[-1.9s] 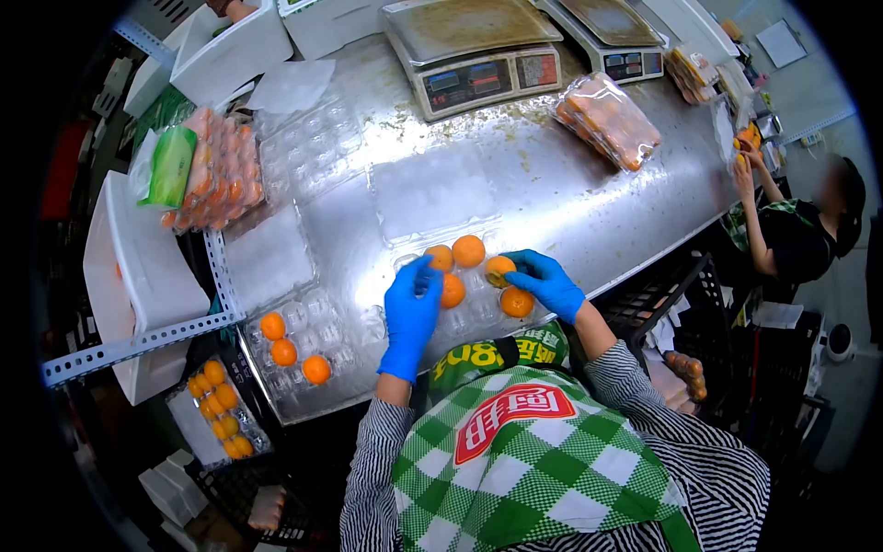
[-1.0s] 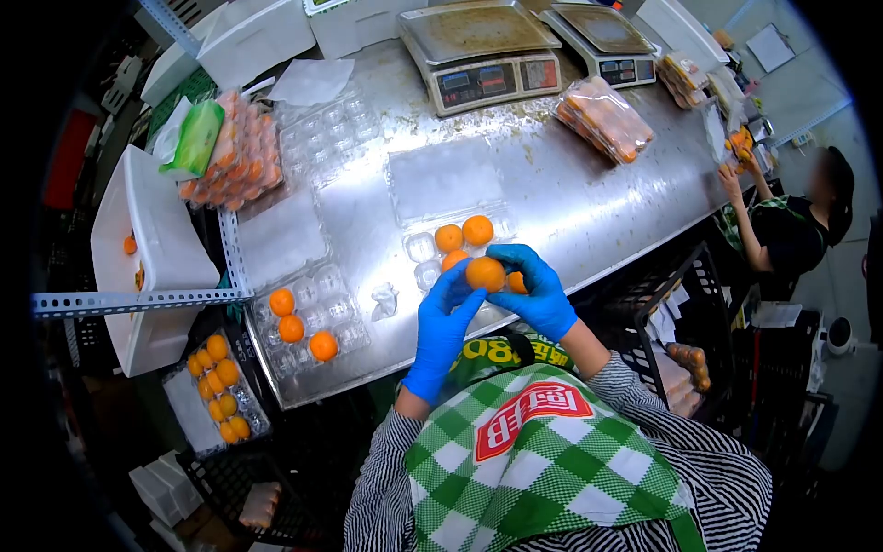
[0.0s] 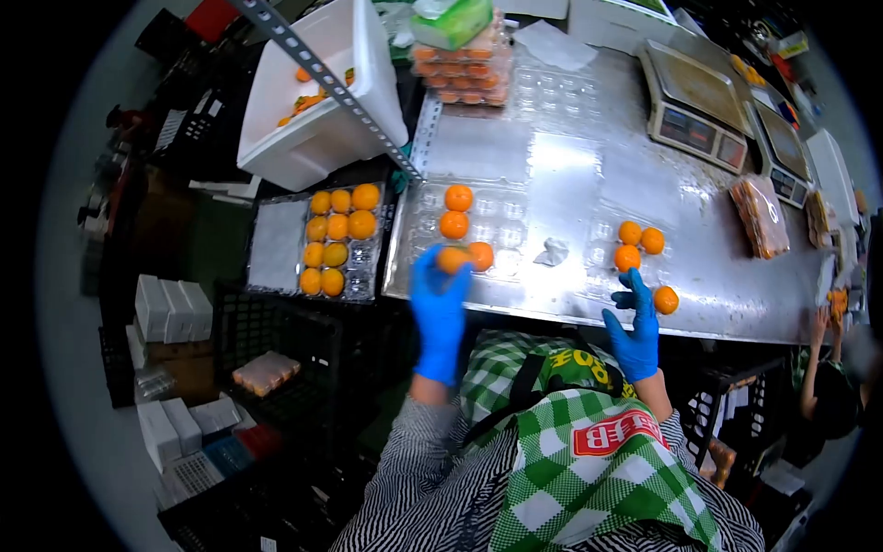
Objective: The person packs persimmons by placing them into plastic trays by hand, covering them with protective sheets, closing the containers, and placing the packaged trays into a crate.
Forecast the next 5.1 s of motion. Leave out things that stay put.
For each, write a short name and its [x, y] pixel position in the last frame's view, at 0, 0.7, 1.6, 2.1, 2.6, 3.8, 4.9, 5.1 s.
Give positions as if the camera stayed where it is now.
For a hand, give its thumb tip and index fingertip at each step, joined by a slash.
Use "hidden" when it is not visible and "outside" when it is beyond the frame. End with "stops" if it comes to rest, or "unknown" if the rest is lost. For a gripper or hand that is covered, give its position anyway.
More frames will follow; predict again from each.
yellow-orange persimmon: [454, 259] [358, 254] stops
orange persimmon: [665, 299] [663, 298] [679, 303] [689, 294] [679, 279] [656, 266] [641, 259] [641, 259]
left hand: [469, 269]/[443, 247] [330, 273]/[320, 266] [677, 320]/[675, 283] [698, 311]/[700, 271] [686, 295]/[693, 257] [614, 306]/[616, 287] [598, 310]/[599, 295] [600, 310]/[601, 295]
right hand: [608, 314]/[630, 273] [657, 306]/[674, 282] [709, 303]/[680, 292] [721, 296]/[701, 278] [699, 282]/[689, 261] [657, 273]/[679, 261] [656, 262]/[672, 246] [655, 241]/[669, 228]

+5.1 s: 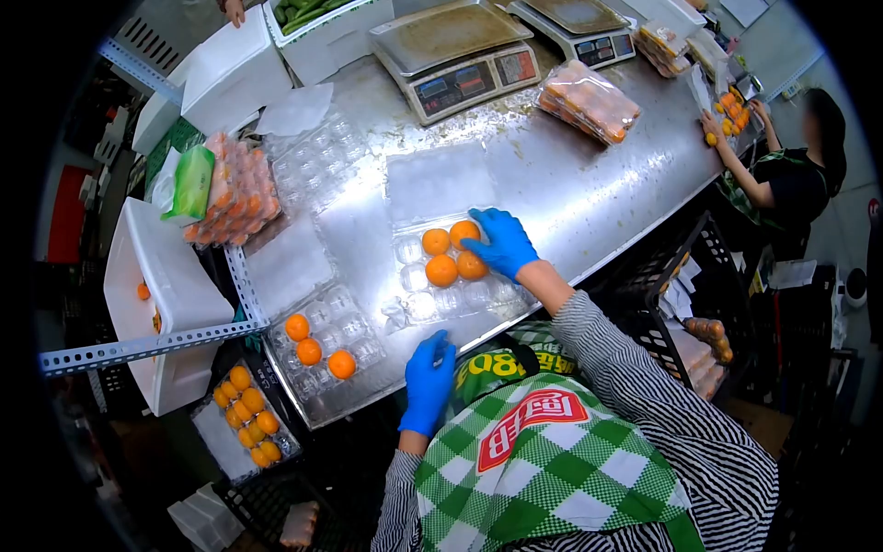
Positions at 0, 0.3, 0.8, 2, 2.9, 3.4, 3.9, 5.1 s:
orange persimmon: [465, 235] [463, 234] [450, 302] [471, 296] stops
left hand: [452, 350]/[446, 334] [459, 348]/[452, 332] [453, 355]/[445, 339] [440, 359]/[434, 345] [445, 351]/[439, 337] [457, 338]/[448, 325] [476, 322]/[468, 314] [576, 367]/[572, 352]
right hand: [467, 243]/[476, 215] [463, 247]/[467, 220] [450, 318]/[450, 286] [468, 316]/[489, 290] [464, 280]/[468, 249] [467, 278]/[471, 248] [474, 278]/[476, 261] [673, 281]/[671, 281]

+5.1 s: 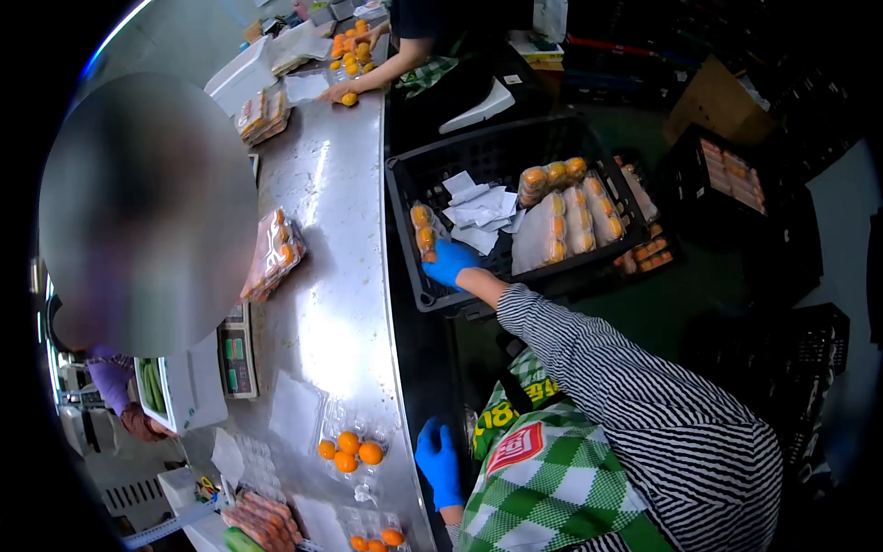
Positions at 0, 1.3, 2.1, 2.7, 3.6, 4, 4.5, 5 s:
clear clamshell tray of persimmons: [429, 233] [418, 282] [295, 364] [279, 348] [284, 340] [294, 347] [298, 344] [297, 363]
white translucent protective sheet: hidden [430, 251] [304, 353] [285, 347] [285, 340] [268, 345] [262, 329] [274, 378]
left hand: [443, 429]/[433, 420] [425, 497]/[415, 490] [345, 449]/[331, 443] [321, 366]/[294, 366] [314, 362]/[287, 350] [287, 372]/[278, 363] [272, 327]/[266, 327] [238, 316]/[236, 304]
right hand: [426, 263]/[435, 253] [479, 249]/[468, 222] [321, 357]/[315, 335] [312, 349]/[308, 336] [328, 355]/[316, 335] [354, 351]/[342, 346] [362, 334]/[352, 328] [365, 339]/[357, 342]

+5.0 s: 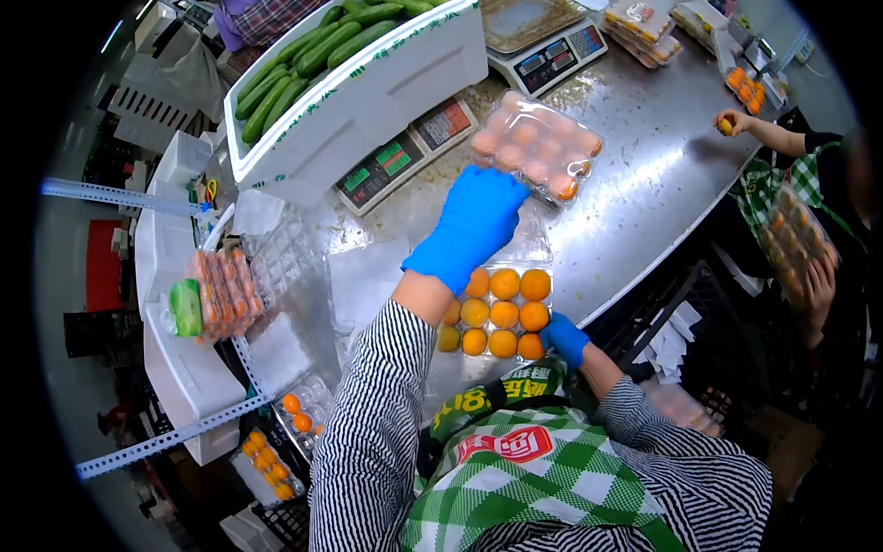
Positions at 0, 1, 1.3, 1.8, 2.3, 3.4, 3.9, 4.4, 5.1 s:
clear clamshell tray of persimmons: [494, 309] [486, 302] [475, 299] stops
white translucent protective sheet: [461, 299] [377, 361] [371, 353] [408, 348] [424, 343] [424, 351] [447, 354] [428, 300] [433, 219]
orange persimmon: [534, 316] [529, 297] [515, 282] stops
orange persimmon: [531, 346] [533, 326] [527, 308] stops
left hand: [507, 207]/[521, 196] [397, 368]/[391, 354] [366, 384]/[363, 374] [403, 387]/[399, 377] [428, 380]/[425, 370] [419, 383]/[418, 374] [406, 356]/[416, 343] [343, 335]/[351, 321] [387, 392]/[400, 382]
right hand: [542, 340]/[527, 323] [533, 251]/[535, 238] [512, 238]/[508, 225] [546, 141]/[572, 104] [569, 137]/[584, 139] [607, 142]/[615, 153] [452, 337]/[446, 318] [421, 272]/[415, 265] [458, 208]/[457, 213]

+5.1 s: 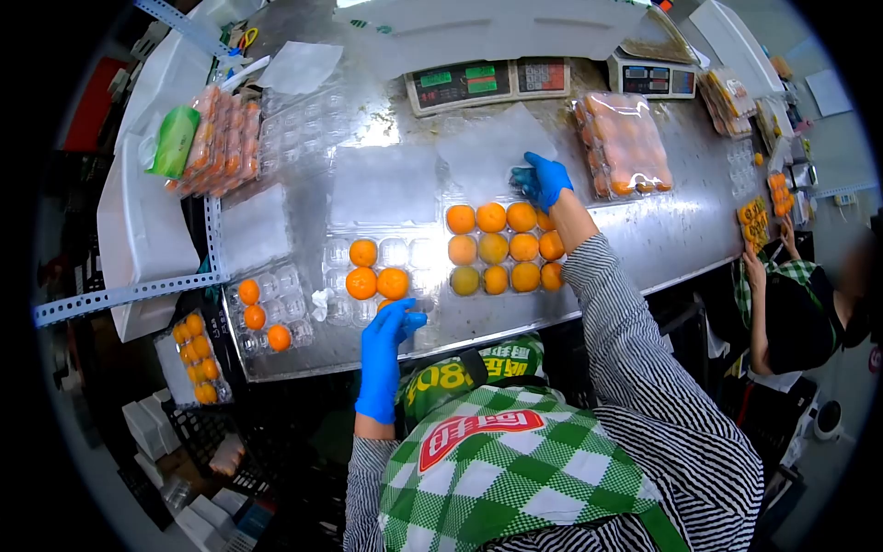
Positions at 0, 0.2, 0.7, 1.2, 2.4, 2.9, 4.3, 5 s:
orange persimmon: [461, 218] [461, 218] [460, 219] [429, 239] [365, 336] [372, 256] [329, 254] [337, 254]
left hand: [397, 311]/[411, 304] [407, 311]/[422, 305] [428, 319]/[442, 313] [389, 321]/[410, 309] [334, 357]/[359, 350] [329, 366]/[349, 357] [336, 262]/[316, 239] [337, 264]/[328, 241]
right hand: [527, 155]/[520, 159] [537, 159]/[524, 164] [462, 231]/[468, 208] [429, 255]/[427, 230] [358, 362]/[366, 323] [377, 257]/[371, 247] [422, 316]/[426, 296] [544, 254]/[566, 243]

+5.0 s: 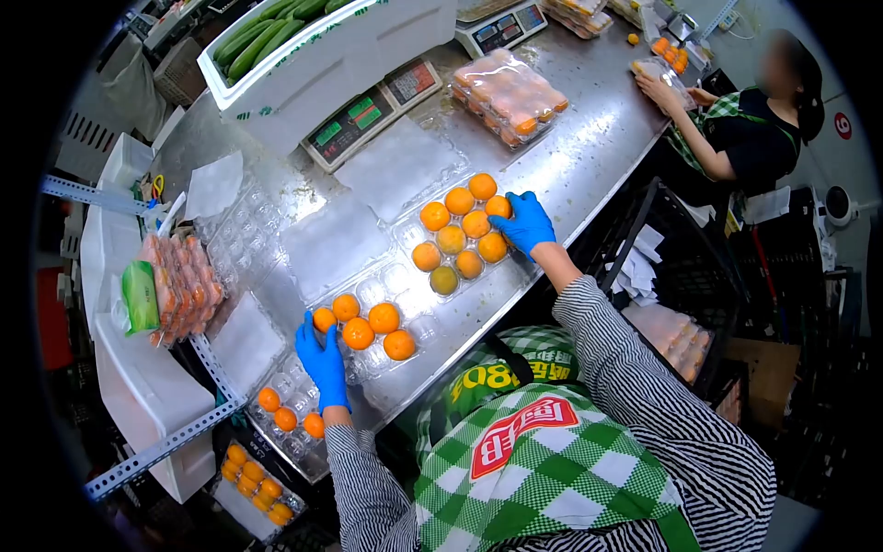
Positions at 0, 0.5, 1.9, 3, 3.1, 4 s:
orange persimmon: [498, 208] [485, 210] [408, 325] hidden hidden hidden
orange persimmon: [514, 233] [514, 233] [514, 233] [514, 233] [514, 233] [496, 241]
left hand: [329, 329]/[310, 312] [364, 335]/[352, 321] [413, 344]/[403, 327] [165, 462]/[164, 457] [175, 467]/[173, 461] [427, 316]/[414, 295]
right hand: [494, 218]/[508, 199] [481, 224]/[495, 194] [421, 316]/[410, 327] [486, 279]/[478, 271] [503, 265]/[500, 254] [501, 256]/[500, 224]

